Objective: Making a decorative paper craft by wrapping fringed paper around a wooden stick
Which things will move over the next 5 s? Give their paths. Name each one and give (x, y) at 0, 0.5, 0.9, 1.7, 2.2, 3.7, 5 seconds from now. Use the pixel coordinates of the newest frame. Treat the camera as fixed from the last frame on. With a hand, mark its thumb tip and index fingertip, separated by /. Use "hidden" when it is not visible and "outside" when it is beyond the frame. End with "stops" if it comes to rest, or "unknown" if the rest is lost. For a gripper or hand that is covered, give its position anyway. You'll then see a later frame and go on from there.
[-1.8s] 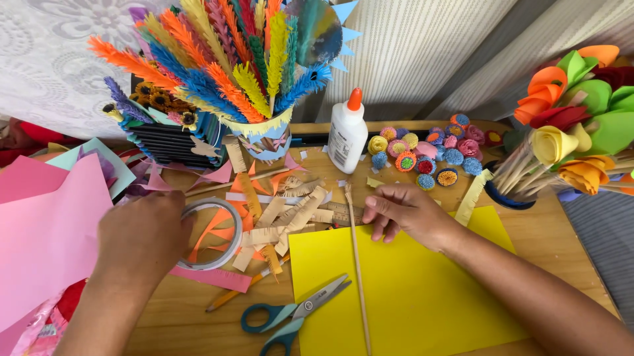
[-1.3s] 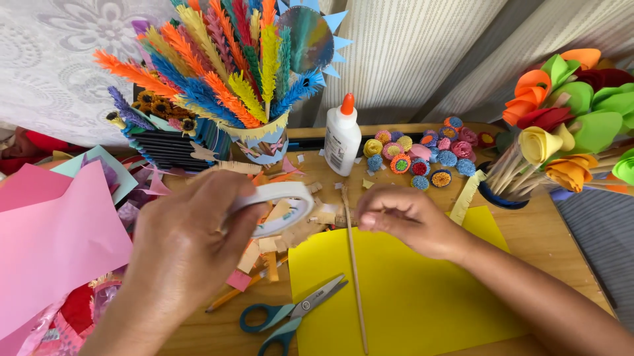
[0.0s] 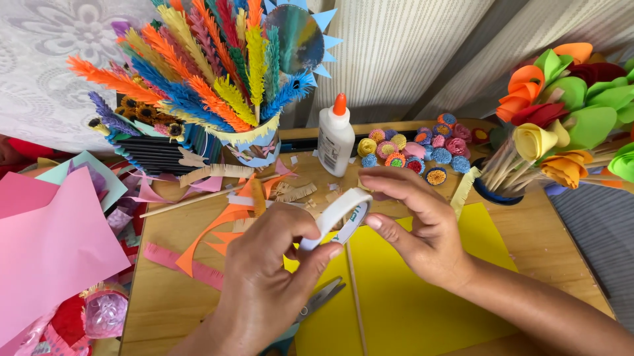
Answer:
roll of white tape: (337, 220) (339, 242) (339, 250) (358, 252) (380, 240) (380, 241) (384, 246)
teal-handled scissors: (305, 311) (305, 311) (305, 311) (305, 311) (294, 314) (294, 224) (314, 206)
left hand: (336, 245)/(314, 243) (371, 283)/(354, 256) (324, 224)/(325, 208) (226, 192)/(215, 153) (280, 348)/(252, 325) (257, 259)/(277, 225) (289, 222)/(313, 195)
right hand: (369, 218)/(364, 183) (363, 266)/(347, 206) (350, 268)/(338, 209) (366, 267)/(352, 206) (382, 231)/(358, 190) (381, 235)/(363, 186) (382, 241)/(366, 191)

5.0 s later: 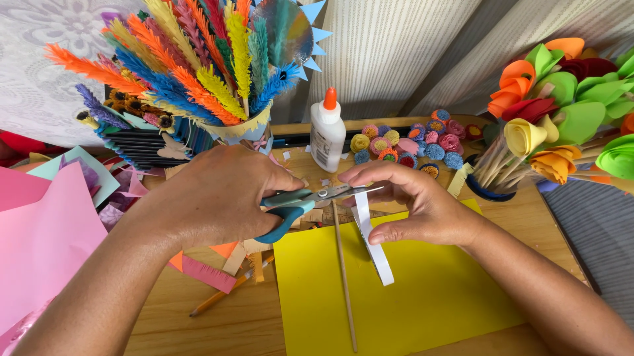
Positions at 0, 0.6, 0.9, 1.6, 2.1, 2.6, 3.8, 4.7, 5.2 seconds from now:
roll of white tape: (373, 243) (373, 244) (371, 246) (354, 243) (241, 247) (216, 232) stops
teal-handled scissors: (302, 202) (300, 203) (290, 212) (290, 299) (290, 314) stops
wooden stick with fringed paper tip: (343, 269) (343, 269) (343, 269) (343, 269) (343, 269) (343, 269) (364, 263) (386, 228) (392, 219)
small white piece of tape: hidden hidden (354, 178) (352, 166) (349, 178) (334, 198) (325, 203) (339, 202) (375, 179)
left hand: (278, 218)/(304, 191) (259, 216)/(256, 225) (249, 244)/(266, 218) (279, 316)/(269, 305) (207, 242)/(198, 256) (305, 210)/(307, 195) (324, 213)/(322, 207) (334, 203)/(336, 206) (371, 188)/(374, 181)
right hand: (372, 238)/(356, 188) (371, 239)/(355, 185) (373, 253)/(352, 176) (362, 236)/(353, 165) (360, 230)/(348, 179) (353, 246)/(332, 195) (349, 223)/(342, 176) (363, 206)/(359, 182) (383, 195)/(382, 168)

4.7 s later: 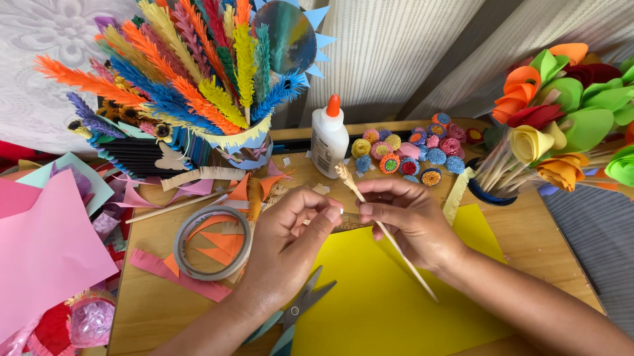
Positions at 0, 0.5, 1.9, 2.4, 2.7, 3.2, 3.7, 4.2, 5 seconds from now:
wooden stick with fringed paper tip: (386, 233) (395, 225) (394, 198) (393, 198) (392, 197) (391, 198) stops
small white piece of tape: (341, 211) (378, 187) (385, 185) (382, 183) (383, 183) (381, 184) (380, 188) (379, 184) hidden
left hand: (335, 212)/(337, 214) (374, 197)/(377, 189) (383, 191)/(383, 191) (380, 193)/(380, 190) (380, 193)/(378, 190) stops
right hand: (364, 212)/(359, 188) (385, 202)/(383, 174) (390, 204)/(391, 186) (390, 205)/(390, 188) (392, 204)/(391, 187) (393, 205)/(390, 188) (392, 207)/(390, 188) (389, 207)/(389, 191) (386, 212)/(389, 190)

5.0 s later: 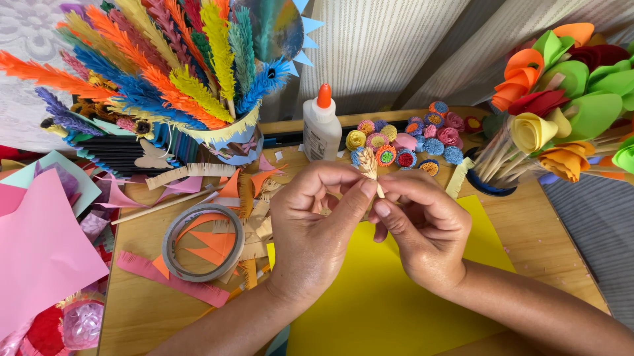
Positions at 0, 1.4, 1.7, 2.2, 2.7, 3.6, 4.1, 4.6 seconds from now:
wooden stick with fringed paper tip: (382, 197) (386, 200) (386, 200) (389, 204) (389, 207) (383, 213) (379, 209) (400, 192)
left hand: (372, 186)/(367, 186) (371, 189)/(369, 195) (368, 185)/(366, 192) (377, 188)/(375, 195) (377, 190)/(371, 201) (369, 192)/(364, 194) (369, 193)/(360, 196) (378, 199)/(383, 213)
right hand: (381, 208)/(383, 185) (384, 212)/(388, 183) (384, 211)/(386, 183) (391, 217)/(392, 186) (391, 216)/(389, 186) (387, 214)/(381, 182) (385, 214)/(376, 179) (411, 173)/(407, 141)

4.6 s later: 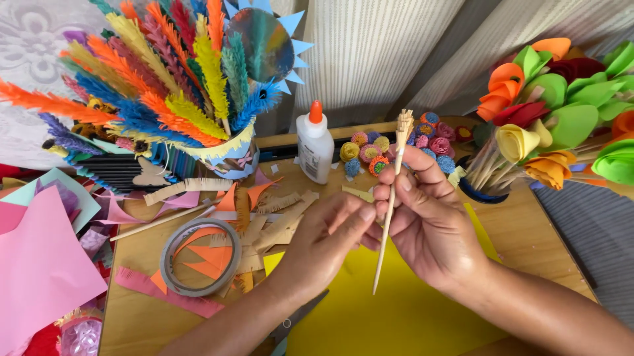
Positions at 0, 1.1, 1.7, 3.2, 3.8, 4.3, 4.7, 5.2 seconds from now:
wooden stick with fringed paper tip: (391, 203) (389, 208) (400, 209) (370, 232) stops
left hand: (369, 211)/(375, 225) (388, 249)/(391, 254) (390, 254)/(393, 259) (352, 199)/(358, 203) (350, 201)/(358, 204) (349, 198)/(354, 205) (346, 200)/(351, 205) (343, 197)/(348, 204)
right hand: (400, 184)/(396, 154) (406, 172)/(393, 168) (416, 170)/(404, 186) (369, 223)/(368, 195) (364, 223)/(367, 197) (359, 223)/(364, 197) (360, 225)/(365, 198) (365, 217)/(355, 195)

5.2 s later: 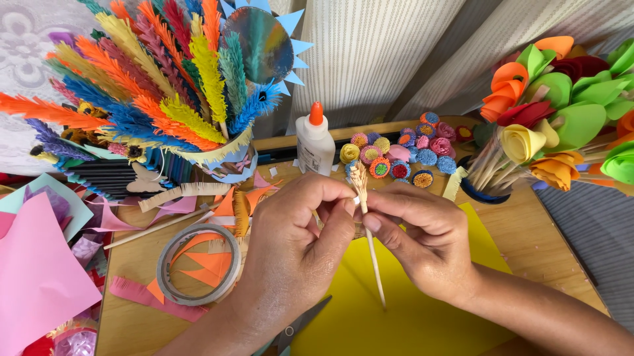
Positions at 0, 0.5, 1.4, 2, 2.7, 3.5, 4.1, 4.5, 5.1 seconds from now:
wooden stick with fringed paper tip: (371, 238) (373, 232) (365, 255) (374, 250) (379, 230) (369, 240) (371, 244) (361, 231) (356, 233)
small white piece of tape: (357, 201) (347, 187) (203, 217) (203, 230) (202, 255) stops
beige fringed paper strip: (286, 225) (286, 225) (286, 225) (307, 210) (291, 235) (331, 221) (338, 220) stops
left hand: (347, 204)/(353, 212) (336, 193)/(339, 204) (184, 235)/(174, 248) (299, 217)/(296, 217) (311, 208)/(320, 211) (337, 225)/(332, 240) (344, 231)/(338, 238) (342, 230)/(338, 241) (340, 231)/(332, 245)
right hand: (369, 223)/(358, 201) (370, 222)/(364, 187) (354, 224)/(348, 203) (353, 222)/(351, 205) (369, 203)/(357, 184) (360, 236)/(357, 212) (365, 229)/(362, 217) (361, 235)/(366, 219) (360, 243)/(364, 229)

